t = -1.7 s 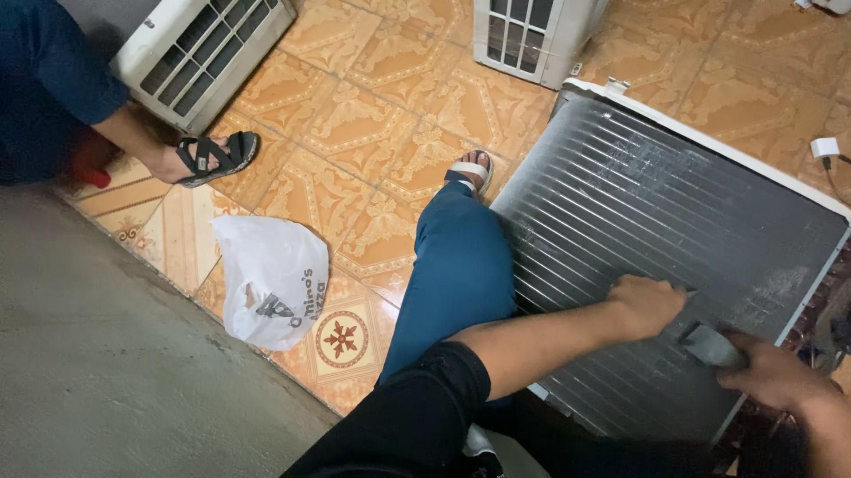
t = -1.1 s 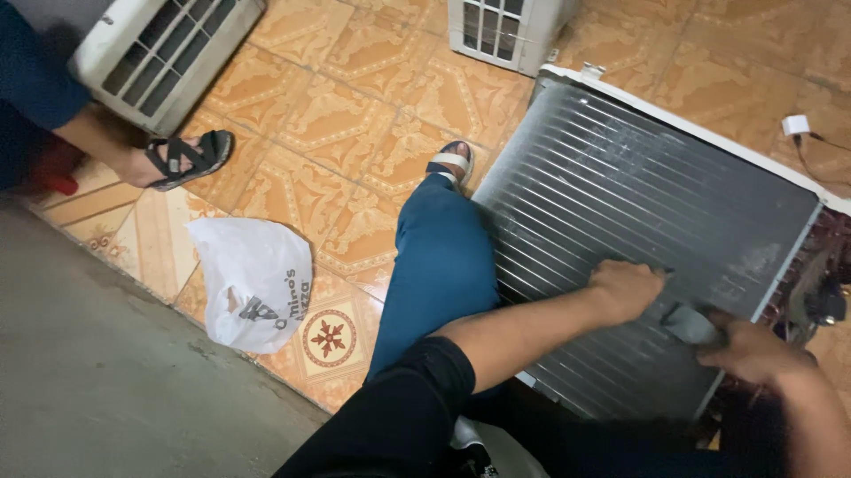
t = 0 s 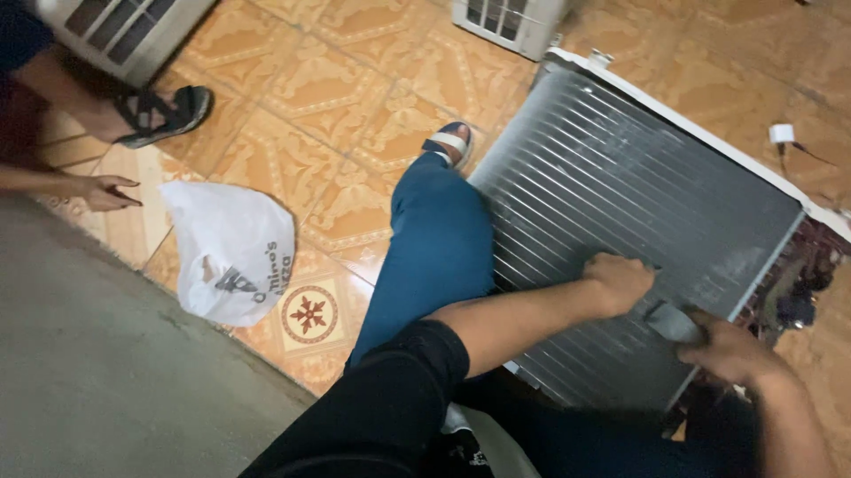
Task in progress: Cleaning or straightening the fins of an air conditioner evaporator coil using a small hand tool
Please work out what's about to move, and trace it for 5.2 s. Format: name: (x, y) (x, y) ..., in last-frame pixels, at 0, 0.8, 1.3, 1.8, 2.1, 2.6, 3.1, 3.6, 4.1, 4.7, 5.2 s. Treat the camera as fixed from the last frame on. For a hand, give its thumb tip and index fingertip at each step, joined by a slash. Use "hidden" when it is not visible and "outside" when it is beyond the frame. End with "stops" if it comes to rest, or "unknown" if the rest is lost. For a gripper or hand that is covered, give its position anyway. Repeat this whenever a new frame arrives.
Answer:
small gray flexible sheet: (673, 323) (682, 316) (690, 320) (688, 323) (693, 321) (677, 327) (667, 329) (661, 327) (663, 324) stops
left hand: (624, 293)/(624, 294) (636, 283)/(638, 281) (645, 278)/(645, 274) (640, 284)/(645, 279) (643, 284)/(645, 283) (639, 299)/(637, 304) (625, 308)/(628, 309) (624, 308)/(616, 317) (625, 307)/(624, 310) (632, 320)/(638, 317) (633, 322)/(634, 321)
right hand: (691, 357)/(691, 319) (693, 347)/(703, 304) (704, 356)/(701, 308) (704, 353)/(702, 311) (708, 350)/(705, 312) (694, 363)/(699, 312) (684, 366)/(680, 329) (672, 362)/(669, 334) (675, 363)/(668, 325) (681, 362)/(680, 334) (684, 365)/(683, 325)

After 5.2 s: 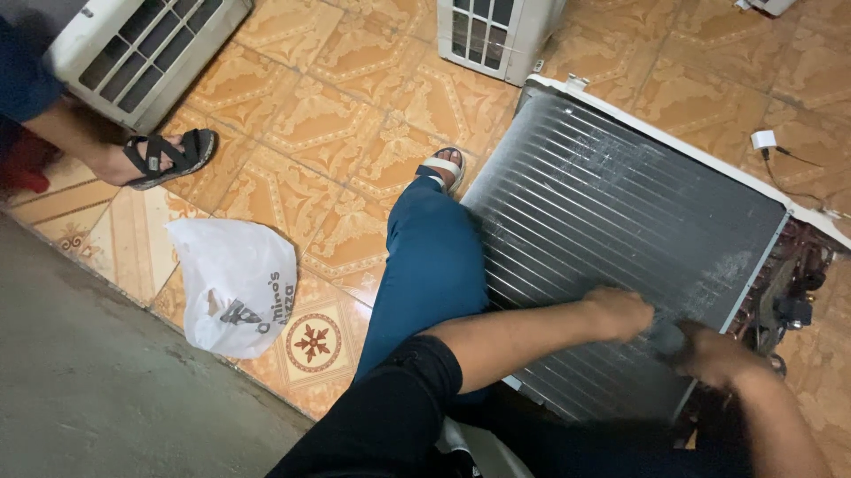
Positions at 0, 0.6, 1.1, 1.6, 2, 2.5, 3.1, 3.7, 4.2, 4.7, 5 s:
left hand: (628, 330)/(630, 329) (617, 320)/(614, 330) (609, 309)/(615, 315) (623, 312)/(625, 318) (616, 317)/(621, 320) (619, 316)/(624, 319) (623, 314)/(625, 319) (618, 316)/(624, 319) (616, 314)/(621, 315) (619, 316)/(628, 317) (621, 316)/(626, 320)
right hand: (683, 370)/(679, 331) (668, 365)/(677, 362) (660, 364)/(671, 344) (674, 365)/(683, 357) (682, 372)/(696, 372) (683, 376)/(679, 325) (681, 374)/(681, 329) (669, 368)/(681, 327) (670, 368)/(677, 328) (684, 375)/(678, 332) (677, 371)/(675, 327)

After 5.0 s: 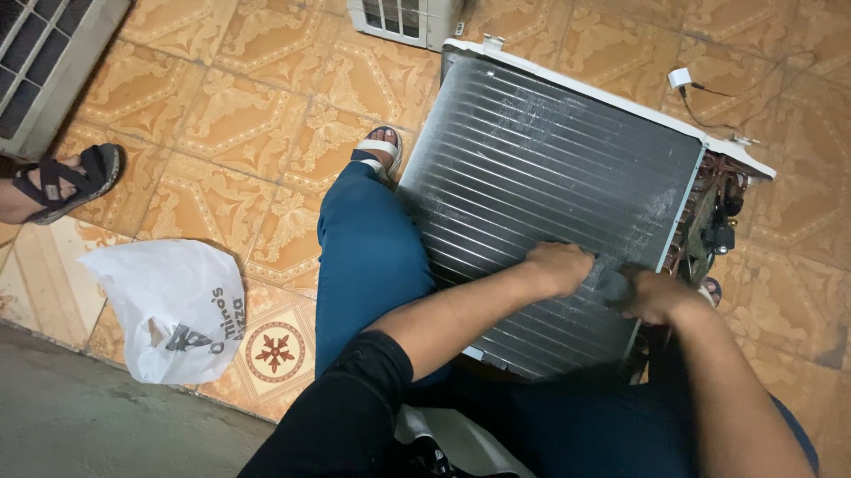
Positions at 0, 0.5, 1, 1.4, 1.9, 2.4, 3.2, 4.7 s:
right hand: (628, 315)/(623, 273) (633, 317)/(626, 274) (631, 313)/(619, 295) (617, 316)/(629, 303) (617, 325)/(626, 308) (617, 312)/(626, 302) stops

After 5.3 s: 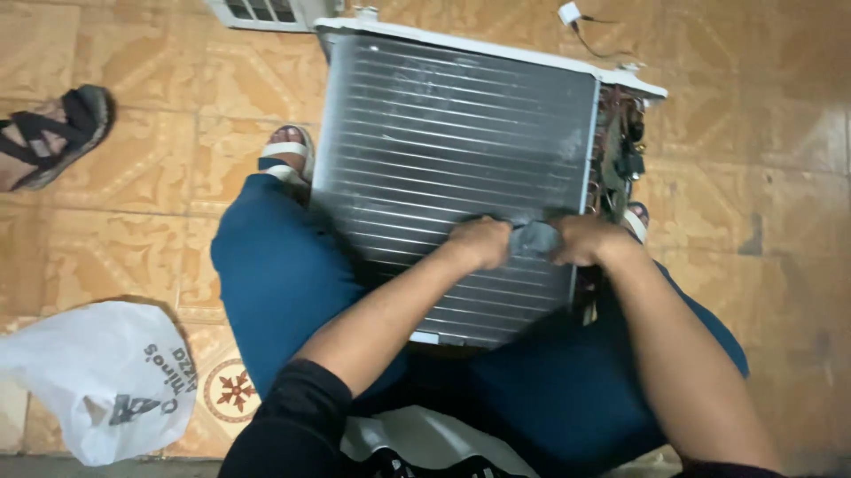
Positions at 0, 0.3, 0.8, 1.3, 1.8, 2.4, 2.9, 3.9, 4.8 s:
left hand: (493, 251)/(494, 256) (488, 250)/(491, 253) (481, 249)/(485, 257) (485, 261)/(489, 261) (482, 260)/(488, 262) (481, 264)/(485, 264) (481, 263)/(485, 265) (477, 259)/(480, 262) (488, 255)/(490, 241)

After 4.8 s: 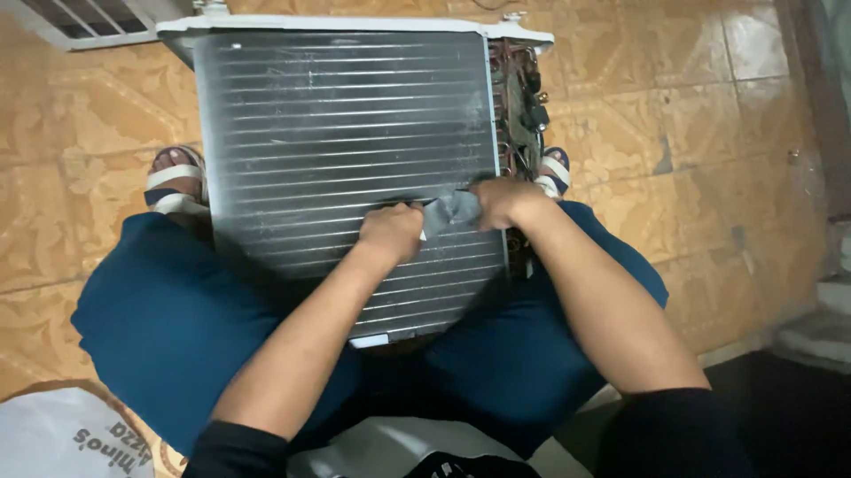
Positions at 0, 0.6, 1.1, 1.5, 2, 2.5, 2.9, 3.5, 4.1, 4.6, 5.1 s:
left hand: (409, 232)/(409, 217) (401, 225)/(412, 209) (408, 234)/(416, 212) (403, 236)/(409, 214) (406, 240)/(414, 216) (407, 241)/(417, 212) (411, 243)/(422, 214) (413, 245)/(425, 215) (412, 242)/(423, 209) (406, 243)/(414, 219) (420, 259)/(418, 230)
right hand: (484, 228)/(481, 206) (476, 233)/(472, 211) (472, 231)/(464, 200) (472, 231)/(469, 208) (477, 234)/(468, 206) (478, 238)/(463, 206) (473, 238)/(462, 206) (472, 237)/(462, 208) (476, 232)/(464, 199) (471, 238)/(464, 204) (465, 225)/(465, 205)

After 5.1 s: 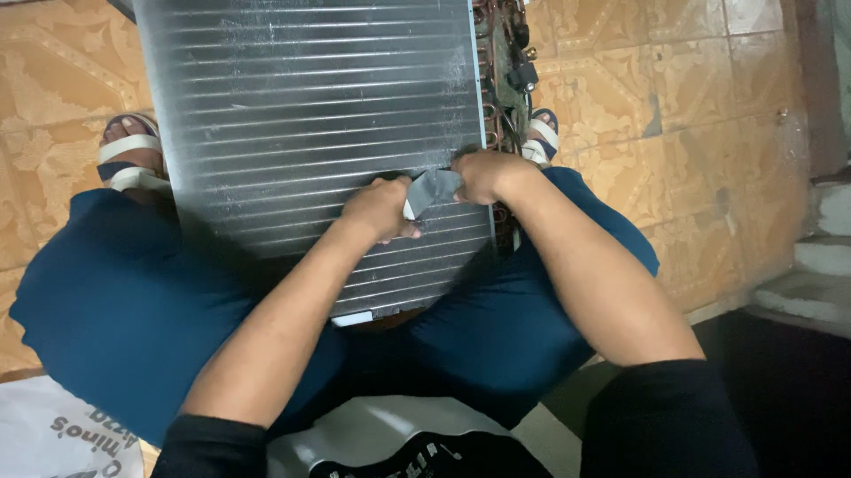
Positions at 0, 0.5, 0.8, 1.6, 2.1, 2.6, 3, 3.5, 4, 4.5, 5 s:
small gray flexible sheet: (432, 191) (437, 189) (440, 186) (435, 191) (436, 195) (436, 196) (436, 197) (436, 189) (432, 185) (431, 184) (430, 172)
left hand: (411, 235)/(408, 204) (416, 209)/(415, 214) (418, 208)/(421, 204) (411, 206)/(409, 199) (411, 207)/(409, 200) (411, 207)/(409, 204) (411, 209)/(411, 207) (412, 205)/(410, 208) (409, 200)/(409, 198) (409, 202)/(410, 204) (404, 186)/(401, 180)
right hand: (457, 199)/(457, 177) (455, 196)/(463, 187) (458, 192)/(465, 184) (457, 201)/(464, 188) (460, 198)/(467, 193) (460, 202)/(467, 194) (465, 203)/(471, 197) (458, 194)/(470, 190) (458, 193)/(470, 191) (455, 189)/(467, 190) (454, 176)/(462, 169)

